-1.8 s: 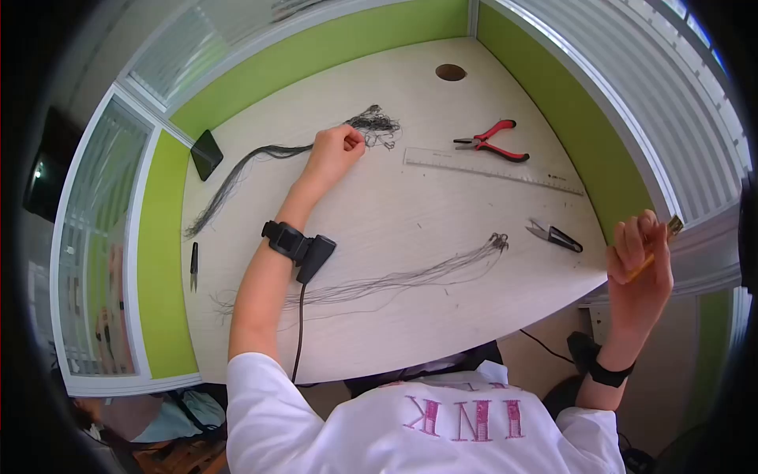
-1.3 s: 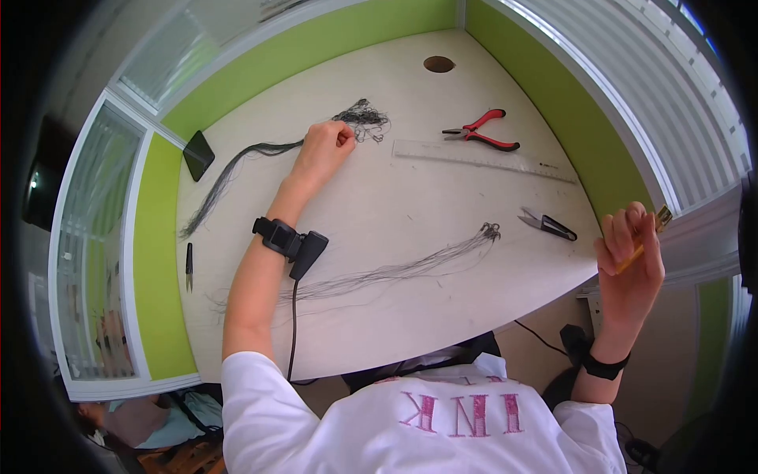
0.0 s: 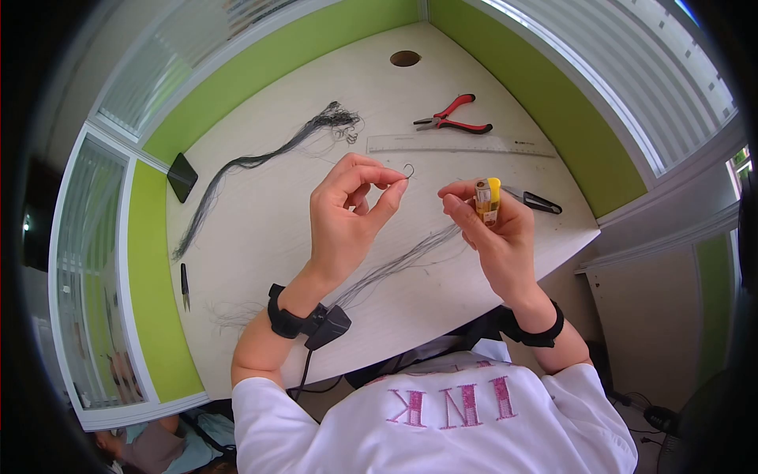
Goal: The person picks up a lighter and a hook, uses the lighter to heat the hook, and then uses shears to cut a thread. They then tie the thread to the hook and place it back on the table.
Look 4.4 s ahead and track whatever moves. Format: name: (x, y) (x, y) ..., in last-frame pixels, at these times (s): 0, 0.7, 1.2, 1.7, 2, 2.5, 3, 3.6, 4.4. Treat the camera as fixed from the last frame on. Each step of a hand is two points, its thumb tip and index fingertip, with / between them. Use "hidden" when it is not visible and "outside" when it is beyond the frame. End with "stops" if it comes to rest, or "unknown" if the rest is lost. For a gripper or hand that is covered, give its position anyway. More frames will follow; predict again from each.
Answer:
yellow lighter: (488, 204) (478, 216) (474, 226) (487, 214) (484, 214) (476, 217) (479, 217) (471, 227) (472, 235)
fishing hook with thread: (409, 172) (429, 212) (427, 230) (436, 220) (435, 222) (432, 227) (436, 230) (425, 240) (426, 236)
left hand: (398, 187)/(397, 183) (409, 216)/(411, 186) (415, 237)/(419, 223) (411, 247)/(417, 230) (409, 241)/(415, 232) (410, 240)/(414, 234) (411, 238)/(421, 209) (416, 249)/(411, 240) (415, 246)/(416, 235)
right hand: (452, 203)/(446, 199) (442, 218)/(445, 218) (436, 235)/(442, 235) (452, 225)/(442, 222) (449, 228)/(439, 226) (446, 225)/(435, 234) (446, 233)/(438, 234) (436, 244)/(432, 240) (436, 244)/(449, 242)

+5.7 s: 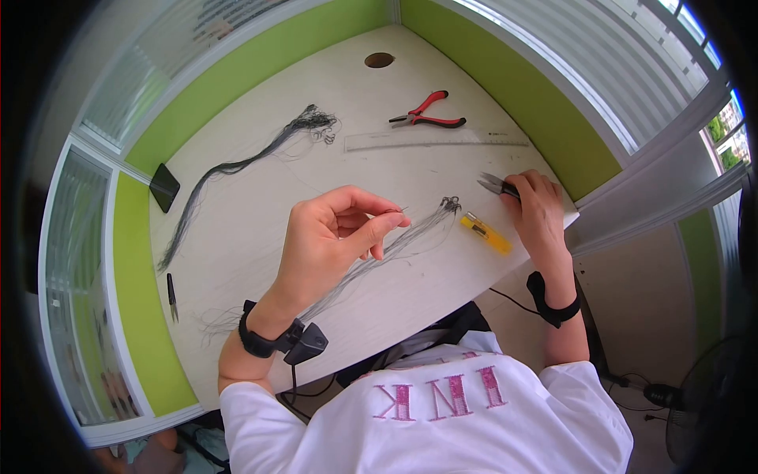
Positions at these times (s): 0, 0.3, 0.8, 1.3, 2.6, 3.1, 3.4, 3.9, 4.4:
fishing hook with thread: (397, 213) (399, 214) (406, 225) (407, 226) (405, 231) stops
black thread shears: (505, 187) (488, 195) (433, 234) (430, 236) (427, 247) stops
left hand: (389, 219)/(392, 213) (392, 222)/(395, 216) (395, 234)/(398, 222) (396, 235)/(397, 223) (396, 242)/(395, 237) (397, 246)/(395, 241) (397, 246)/(394, 243) (404, 246)/(399, 243) (404, 245)/(399, 242)
right hand: (511, 197)/(512, 178) (492, 211)/(492, 197) (438, 233)/(419, 237) (435, 233)/(414, 246) (439, 229)/(423, 273) stops

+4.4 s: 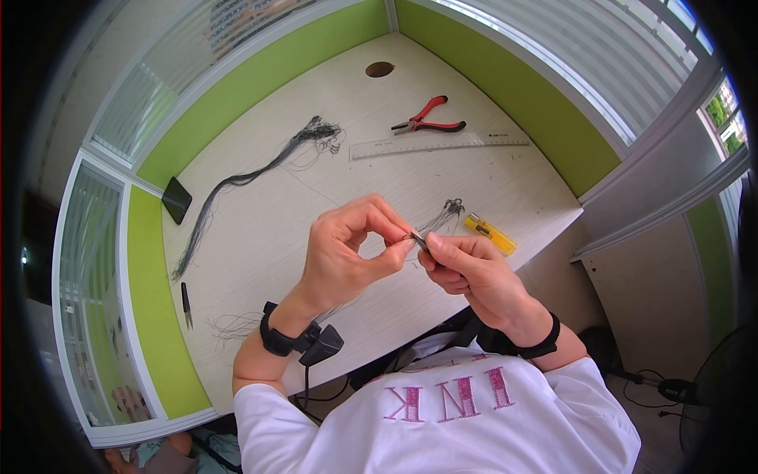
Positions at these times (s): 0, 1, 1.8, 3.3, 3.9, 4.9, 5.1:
black thread shears: (428, 249) (442, 245) (430, 248) (430, 249) (440, 247) (432, 247) (431, 248)
right hand: (435, 231)/(430, 273) (450, 224)/(436, 263) (437, 231)/(428, 272) (437, 229)/(429, 274) (446, 228)/(436, 270) (440, 234)/(430, 275) (439, 232)/(427, 273)

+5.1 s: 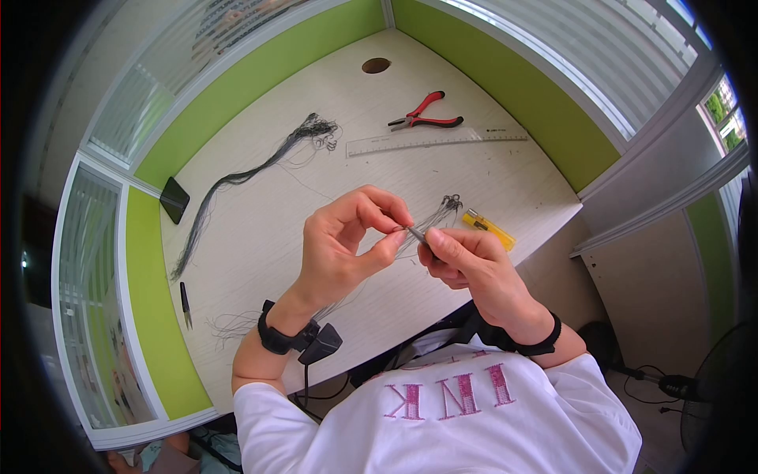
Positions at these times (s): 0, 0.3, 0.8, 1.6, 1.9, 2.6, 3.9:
yellow lighter: (489, 228) (489, 228) (489, 228) (489, 228) (489, 228) (489, 228) (449, 210)
fishing hook with thread: (399, 228) (400, 228) (402, 230) (400, 218) (392, 208) (398, 210) (386, 205)
black thread shears: (428, 244) (427, 245) (425, 245) (493, 193) (502, 176) stops
right hand: (436, 228)/(425, 270) (435, 227)/(423, 269) (431, 226)/(427, 271) (477, 194)/(486, 190) (503, 183)/(509, 163) (429, 212)/(429, 193) (464, 191)/(430, 199)

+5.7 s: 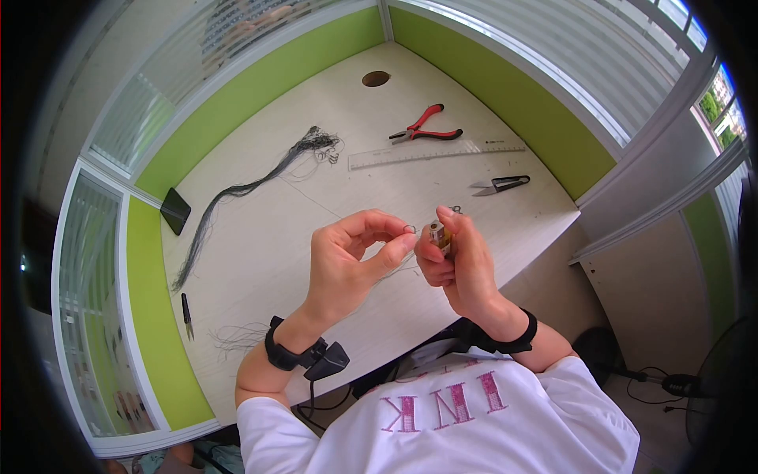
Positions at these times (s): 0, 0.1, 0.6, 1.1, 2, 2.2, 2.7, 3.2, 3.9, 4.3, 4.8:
yellow lighter: (442, 237) (441, 239) (441, 240) (441, 238) (468, 214) (453, 238) (448, 238) (461, 233) (461, 223) (449, 253) (465, 253)
right hand: (446, 208)/(447, 256) (443, 212)/(447, 259) (443, 214)/(449, 259) (445, 212)/(447, 256) (436, 227)/(435, 220) (436, 233)/(436, 215) (430, 246)/(430, 229) (434, 238)/(429, 232) (441, 238)/(431, 232) (429, 246)/(431, 228) (439, 246)/(448, 227)

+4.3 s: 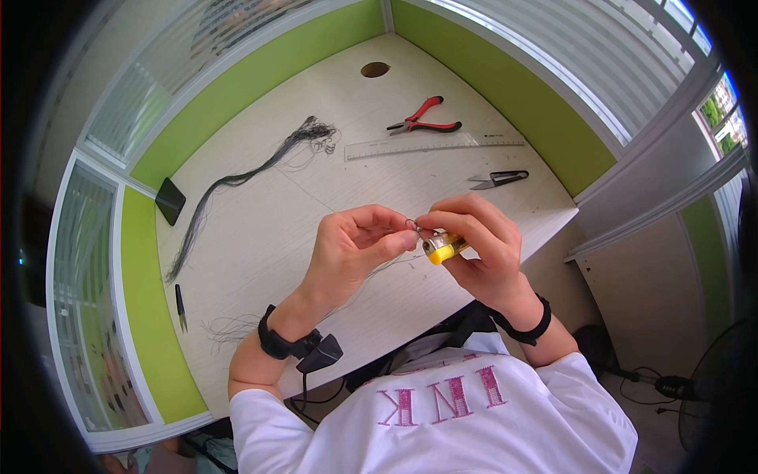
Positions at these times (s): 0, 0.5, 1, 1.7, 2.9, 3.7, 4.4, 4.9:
yellow lighter: (447, 246) (463, 247) (454, 244) (461, 223) (457, 246) (464, 232) stops
fishing hook with thread: (411, 224) (407, 221) (412, 224) (413, 225) (423, 242) stops
left hand: (407, 237)/(412, 225) (407, 233)/(405, 226) (410, 237)/(408, 229) (411, 238)/(411, 229) (411, 243)/(423, 250) (407, 241)/(407, 236) stops
right hand: (425, 239)/(428, 220) (436, 238)/(445, 220) (430, 242)/(429, 221) (432, 235)/(426, 228) (446, 242)/(430, 232) (440, 244)/(432, 229) stops

